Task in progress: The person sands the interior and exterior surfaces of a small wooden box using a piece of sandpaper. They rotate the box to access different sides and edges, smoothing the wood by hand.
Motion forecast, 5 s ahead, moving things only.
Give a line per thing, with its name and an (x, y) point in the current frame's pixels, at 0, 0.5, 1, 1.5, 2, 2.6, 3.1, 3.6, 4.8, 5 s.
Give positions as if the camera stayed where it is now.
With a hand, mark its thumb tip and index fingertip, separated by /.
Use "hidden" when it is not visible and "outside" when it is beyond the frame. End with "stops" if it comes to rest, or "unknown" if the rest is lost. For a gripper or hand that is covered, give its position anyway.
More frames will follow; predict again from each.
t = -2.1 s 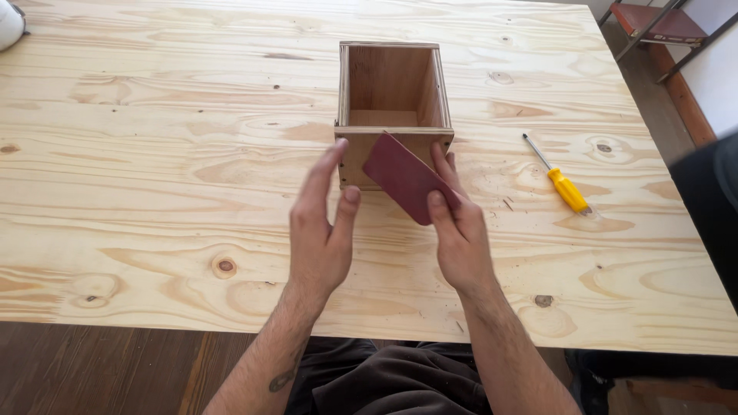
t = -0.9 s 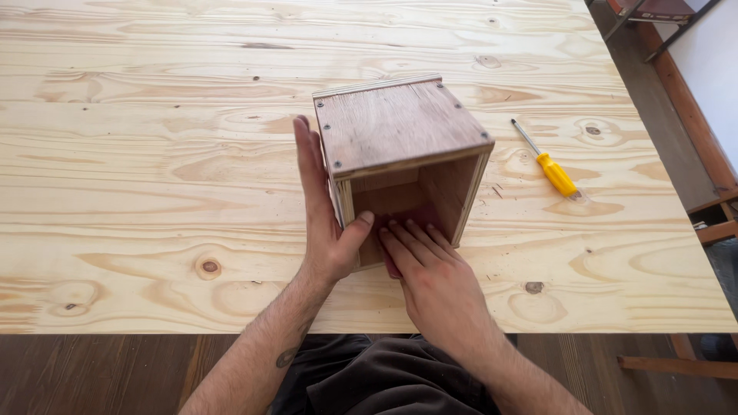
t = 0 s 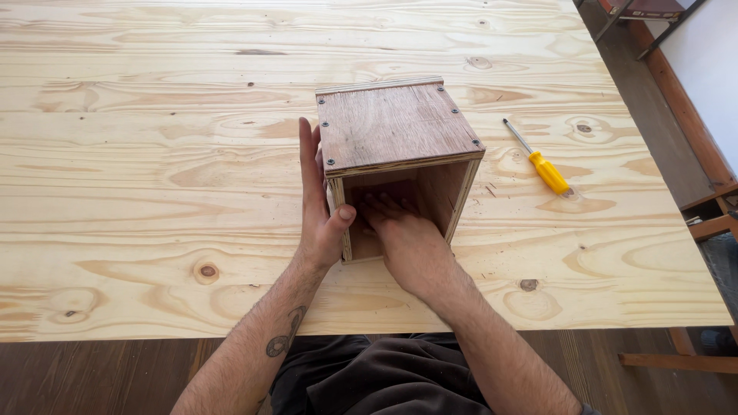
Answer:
maroon sandpaper sheet: (381, 210) (389, 241) (532, 244) (522, 263) (522, 263) (522, 263) (522, 263) (522, 263) (515, 312) (515, 297)
left hand: (357, 217)/(300, 120) (349, 204)/(311, 127) (347, 203)/(311, 124) (348, 202)/(314, 124) (347, 201)/(315, 124) (350, 201)/(317, 124) (350, 199)/(317, 123) (350, 205)/(317, 127) (353, 198)/(319, 124) (354, 199)/(319, 123)
right hand: (379, 225)/(361, 212) (406, 281)/(366, 239) (548, 285)/(534, 250) (600, 329)/(628, 278) (545, 333)/(614, 323) (649, 335)/(635, 351) outside (686, 263)/outside (488, 339)/(492, 290) (521, 326)/(494, 279)

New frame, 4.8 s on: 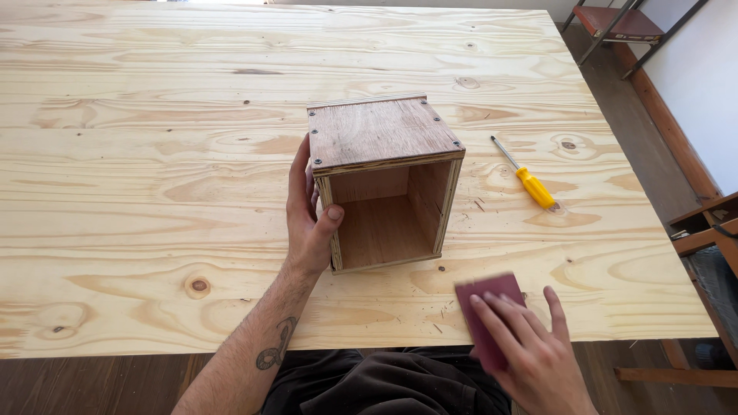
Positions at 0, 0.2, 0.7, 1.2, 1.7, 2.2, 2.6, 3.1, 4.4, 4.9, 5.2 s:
small plywood box: (385, 179) (386, 182) (386, 186) (386, 186) (385, 188) (384, 187) (382, 186) (382, 186) (385, 193) stops
maroon sandpaper sheet: (494, 318) (490, 302) (475, 166) (454, 227) (448, 237) (444, 255) (441, 263) (438, 268) (451, 257) (456, 246) (475, 199)
left hand: (337, 209)/(307, 139) (338, 210)/(307, 138) (348, 226)/(307, 134) (346, 222)/(307, 134) (337, 220)/(308, 140) (337, 218)/(311, 138) (335, 218)/(309, 135) (336, 217)/(308, 132) (338, 225)/(315, 135) stops
right hand: (475, 349)/(476, 299) (504, 334)/(477, 288) (484, 162)/(472, 118) (476, 186)/(432, 163) (465, 212)/(441, 205) (465, 228)/(433, 212) (463, 235)/(434, 211) (468, 248)/(435, 224) (477, 255)/(451, 217) (479, 258)/(465, 235) (488, 233)/(485, 193)

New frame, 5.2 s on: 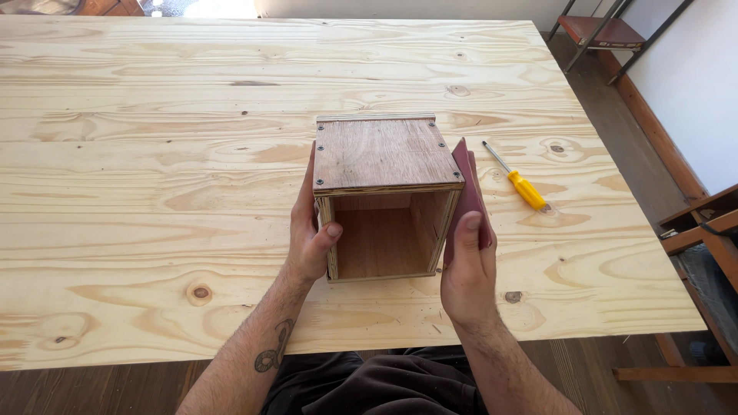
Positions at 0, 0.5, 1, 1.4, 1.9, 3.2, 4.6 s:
maroon sandpaper sheet: (469, 198) (469, 206) (459, 232) (456, 220) (454, 235) (460, 221) (463, 206)
right hand: (483, 232)/(479, 194) (484, 227)/(469, 184) (460, 242)/(460, 221) (455, 238)/(464, 186) (452, 239)/(450, 210) (459, 247)/(466, 182) (456, 220)/(467, 159)

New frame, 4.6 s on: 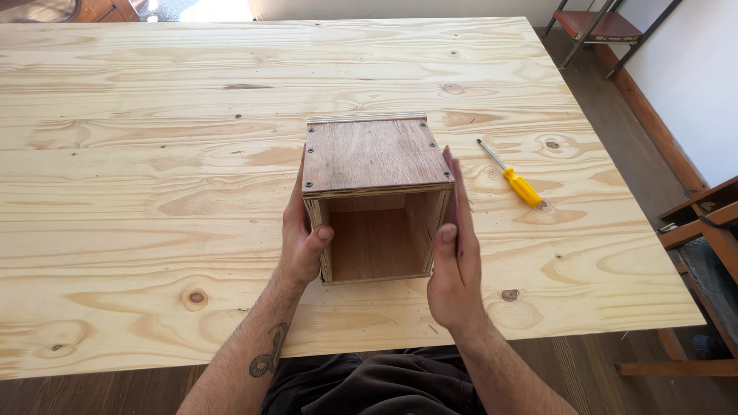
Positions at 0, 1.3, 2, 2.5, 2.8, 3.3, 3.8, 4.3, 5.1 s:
small plywood box: (375, 197) (378, 196) (376, 198) (336, 184) (365, 207) (361, 215) (366, 212) (370, 213) (374, 213)
maroon sandpaper sheet: (454, 205) (441, 256) (453, 222) (509, 260) (483, 219) (388, 211) (348, 232) (376, 242) (487, 174)
left hand: (333, 228)/(306, 144) (329, 226)/(308, 150) (326, 228)/(308, 151) (386, 214)/(346, 107) (415, 249)/(409, 130) (285, 275)/(284, 151) (300, 269)/(287, 153) (306, 268)/(291, 152) (230, 224)/(290, 151)
right hand: (448, 219)/(458, 157) (440, 273)/(452, 224) (458, 230)/(453, 191) (535, 274)/(529, 264) (481, 241)/(491, 175) (372, 252)/(350, 191) (332, 276)/(308, 218) (371, 280)/(342, 219) (457, 194)/(457, 163)

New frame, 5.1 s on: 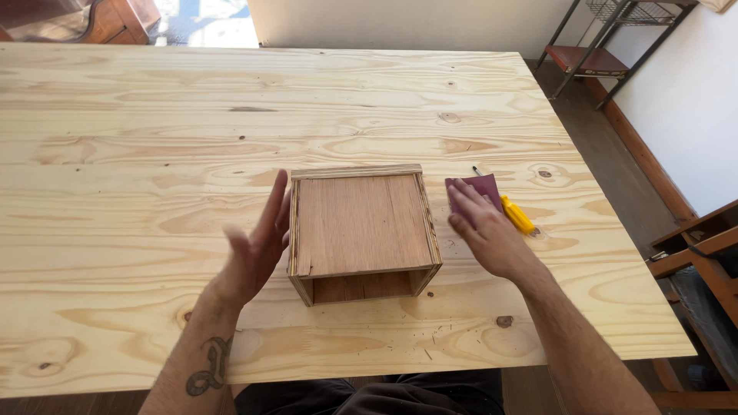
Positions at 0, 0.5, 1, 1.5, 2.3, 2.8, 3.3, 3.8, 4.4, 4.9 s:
small plywood box: (363, 234) (360, 229) (366, 254) (364, 268) (362, 264) stops
maroon sandpaper sheet: (474, 198) (473, 202) (473, 202) (473, 202) (473, 202) (470, 196) (402, 259) (416, 278) (418, 262) (428, 282)
left hand: (222, 243)/(284, 173) (337, 192)/(292, 167) (339, 307)/(270, 224) (335, 334)/(274, 256) (316, 223)/(298, 183) (306, 229)/(294, 180) (300, 228)/(298, 181) (303, 229)/(304, 184) (303, 229)/(304, 183) (304, 224)/(303, 175)
right hand: (446, 217)/(446, 187) (401, 189)/(400, 165) (416, 277)/(413, 237) (407, 319)/(408, 283) (434, 194)/(429, 176) (463, 212)/(453, 191) (383, 326)/(378, 272) (374, 364)/(370, 264) (402, 308)/(379, 239) (430, 327)/(389, 274)

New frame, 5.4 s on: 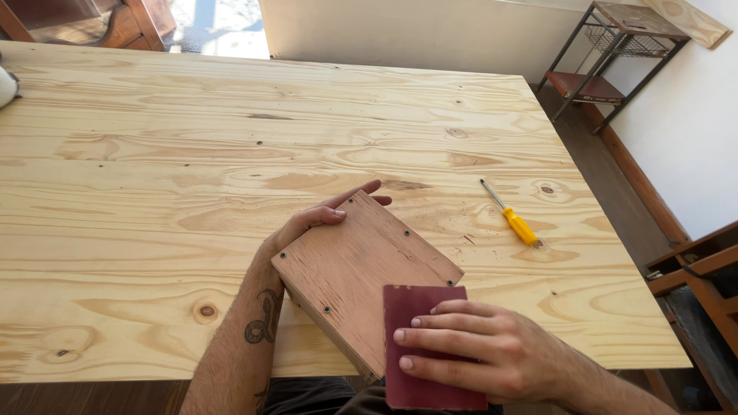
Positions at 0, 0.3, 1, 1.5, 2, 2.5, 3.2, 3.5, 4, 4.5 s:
small plywood box: (363, 280) (364, 279) (376, 270) stops
maroon sandpaper sheet: (432, 346) (424, 346) (454, 227) (419, 334) (455, 228) (433, 304) (447, 340) (444, 351) (445, 347) (433, 323)
left hand: (344, 215)/(380, 186) (342, 217)/(376, 184) (345, 215)/(368, 172) stops
right hand: (442, 382)/(403, 361) (417, 383)/(382, 357) (449, 241)/(425, 235) (426, 358)/(393, 345) (469, 241)/(424, 230) (435, 339)/(402, 328) (450, 377)/(414, 355) (432, 394)/(414, 365) (444, 381)/(411, 354) (425, 355)/(400, 334)

